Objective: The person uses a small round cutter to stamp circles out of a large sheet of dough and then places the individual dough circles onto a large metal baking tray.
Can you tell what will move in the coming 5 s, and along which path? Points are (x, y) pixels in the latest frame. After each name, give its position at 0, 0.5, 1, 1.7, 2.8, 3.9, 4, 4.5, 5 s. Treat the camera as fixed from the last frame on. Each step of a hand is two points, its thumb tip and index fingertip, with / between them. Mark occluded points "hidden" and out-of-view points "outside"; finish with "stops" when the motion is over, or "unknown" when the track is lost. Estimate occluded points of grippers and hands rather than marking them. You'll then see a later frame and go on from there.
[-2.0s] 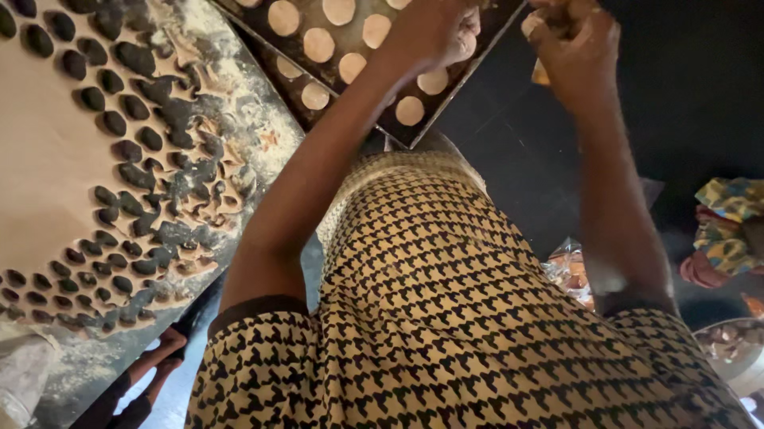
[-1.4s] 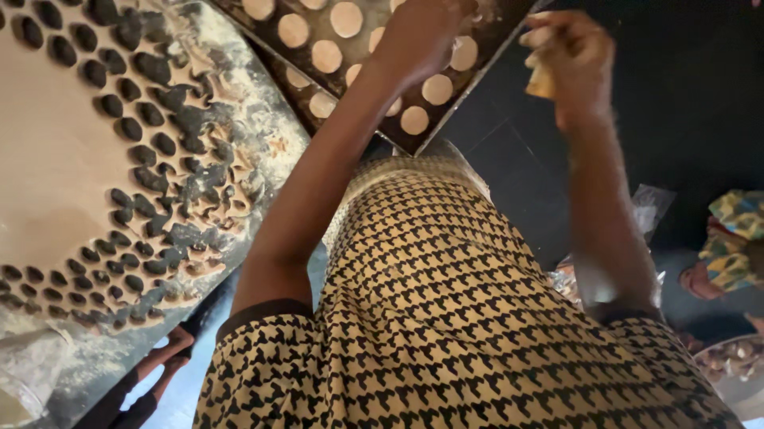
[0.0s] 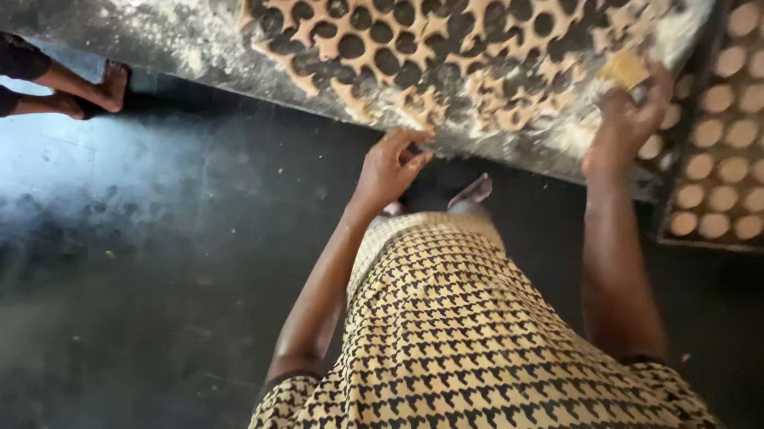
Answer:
small round yellowish cutter: (624, 69) (401, 47) (362, 23) outside outside outside (366, 1) (426, 2) outside
left hand: (429, 157)/(428, 136) (388, 55)/outside (388, 8)/outside outside (93, 59)/(73, 24) (190, 14)/outside (216, 5)/outside (403, 40)/outside (366, 41)/(358, 7)
right hand: (597, 90)/(631, 63) (418, 76)/(436, 38) (405, 11)/(386, 30) outside outside outside (370, 20)/outside (439, 11)/outside outside

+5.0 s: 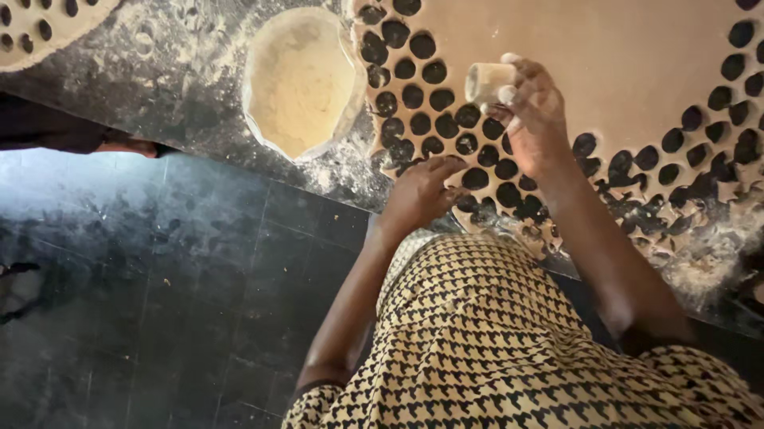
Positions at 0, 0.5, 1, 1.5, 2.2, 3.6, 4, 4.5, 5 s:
small round yellowish cutter: (489, 83) (474, 10) (457, 19) (444, 79) (467, 43) (464, 30) (454, 71) (511, 115) (475, 61)
stack of dough circles: hidden hidden hidden hidden (420, 139) (429, 138) (430, 126) (436, 144) (432, 164)
left hand: (466, 191)/(464, 164) (443, 173)/(441, 156) (456, 166)/(456, 143) (414, 74)/(440, 65) (411, 116)/(423, 112) (425, 111)/(436, 115) (413, 101)/(434, 99) (415, 124)/(437, 129) (420, 137)/(438, 150)
right hand: (513, 96)/(513, 69) (480, 22)/outside (461, 27)/(462, 7) (465, 80)/(477, 50) (461, 52)/(462, 32) (474, 34)/(472, 21) (456, 75)/(465, 69) (539, 95)/(523, 89) (482, 77)/(481, 51)

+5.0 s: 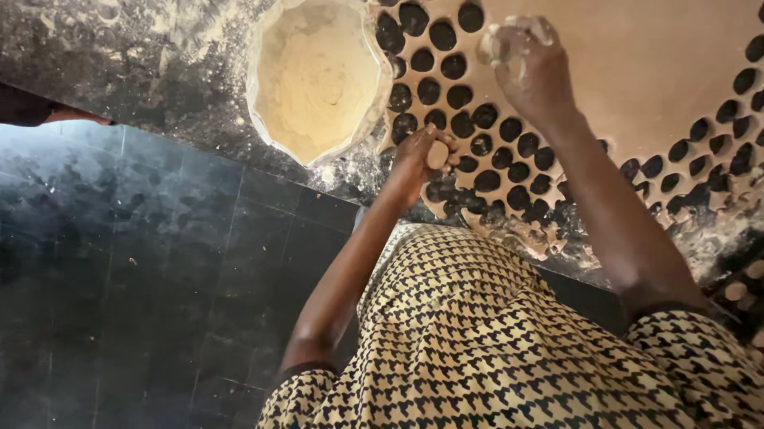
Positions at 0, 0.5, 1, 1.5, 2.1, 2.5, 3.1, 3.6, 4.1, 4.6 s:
small round yellowish cutter: (493, 48) (483, 48) (480, 109) (516, 66) (516, 61) (530, 98) (486, 71) (480, 58) (474, 65) (478, 71)
stack of dough circles: (437, 155) (430, 133) (456, 120) (427, 133) (431, 134) (438, 135) (421, 143) (422, 145) (420, 149) (413, 150)
left hand: (427, 126)/(444, 141) (413, 114)/(431, 118) (445, 88)/(472, 87) (408, 119)/(429, 113) (423, 122)/(436, 109) (435, 126)/(441, 111) (414, 135)/(421, 120) (417, 136)/(424, 124) (414, 139)/(422, 126) (399, 135)/(415, 132)
right hand: (498, 66)/(500, 37) (495, 45)/(501, 30) (490, 122)/(510, 97) (512, 85)/(527, 53) (525, 68)/(532, 45) (535, 67)/(531, 61) (484, 86)/(490, 59) (480, 65)/(472, 51) (486, 84)/(477, 74) (485, 83)/(476, 65)

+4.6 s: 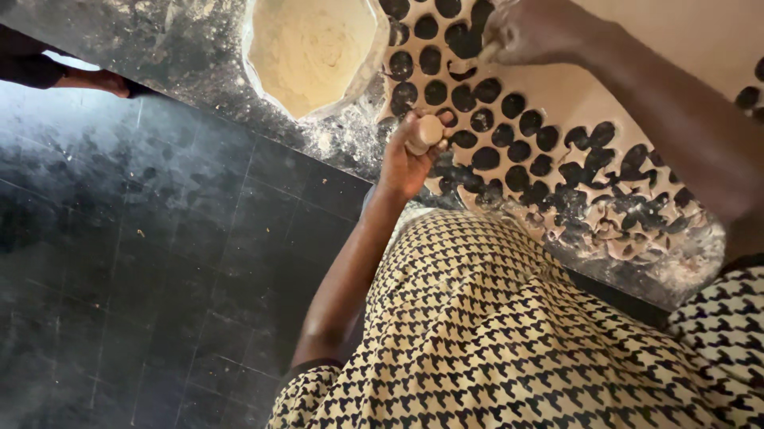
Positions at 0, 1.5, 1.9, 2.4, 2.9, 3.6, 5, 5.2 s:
small round yellowish cutter: (492, 45) outside hidden hidden hidden hidden outside (623, 383)
stack of dough circles: (425, 132) outside outside outside outside outside hidden hidden
left hand: (410, 117)/(427, 113) outside outside outside outside outside (650, 397)/(649, 377) (528, 385)/(520, 375)
right hand: (500, 58)/(490, 39) outside outside outside outside outside outside (664, 406)/(639, 372)

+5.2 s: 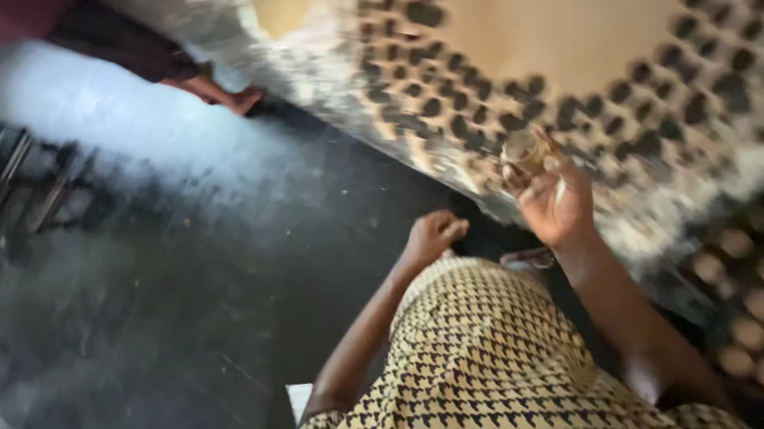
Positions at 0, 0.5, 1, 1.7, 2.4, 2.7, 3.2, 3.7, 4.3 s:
small round yellowish cutter: (523, 151) (435, 132) (326, 27) (303, 38) (304, 4) outside outside outside outside
left hand: (468, 228)/(464, 224) (408, 299)/(410, 277) (361, 176)/(336, 154) (319, 151)/(312, 126) (356, 138)/(359, 109) (384, 113)/(390, 87) (416, 83)/(422, 55) (422, 65)/(431, 30) outside
right hand: (560, 161)/(540, 141) (458, 125)/(441, 114) (341, 32)/(330, 3) (310, 47)/(304, 28) (311, 15)/outside outside outside outside outside

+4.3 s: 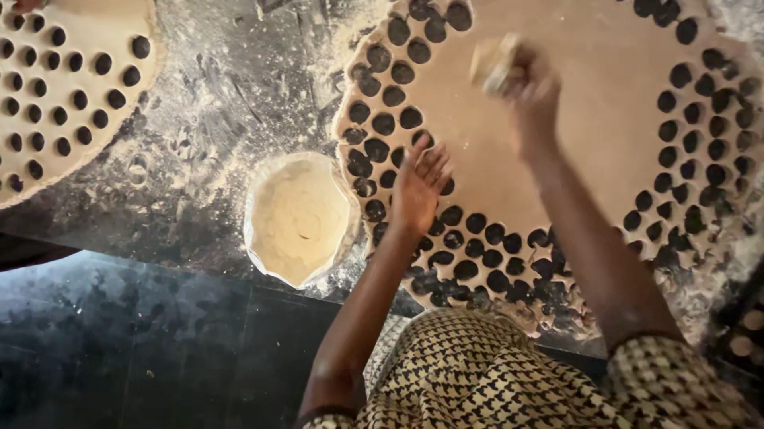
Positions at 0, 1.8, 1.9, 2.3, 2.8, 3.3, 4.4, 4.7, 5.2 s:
small round yellowish cutter: (493, 64) hidden (499, 1) outside (534, 41) outside outside outside (534, 120)
stack of dough circles: hidden (424, 179) (422, 177) (430, 162) (456, 127) (453, 145) (462, 132) (457, 129) (488, 150)
left hand: (420, 152)/(431, 139) (415, 155)/(424, 169) (414, 152)/(424, 164) (419, 138)/(434, 146) (445, 101)/(460, 107) (438, 122)/(463, 130) (448, 116)/(467, 100) (440, 114)/(462, 105) (471, 143)/(489, 127)

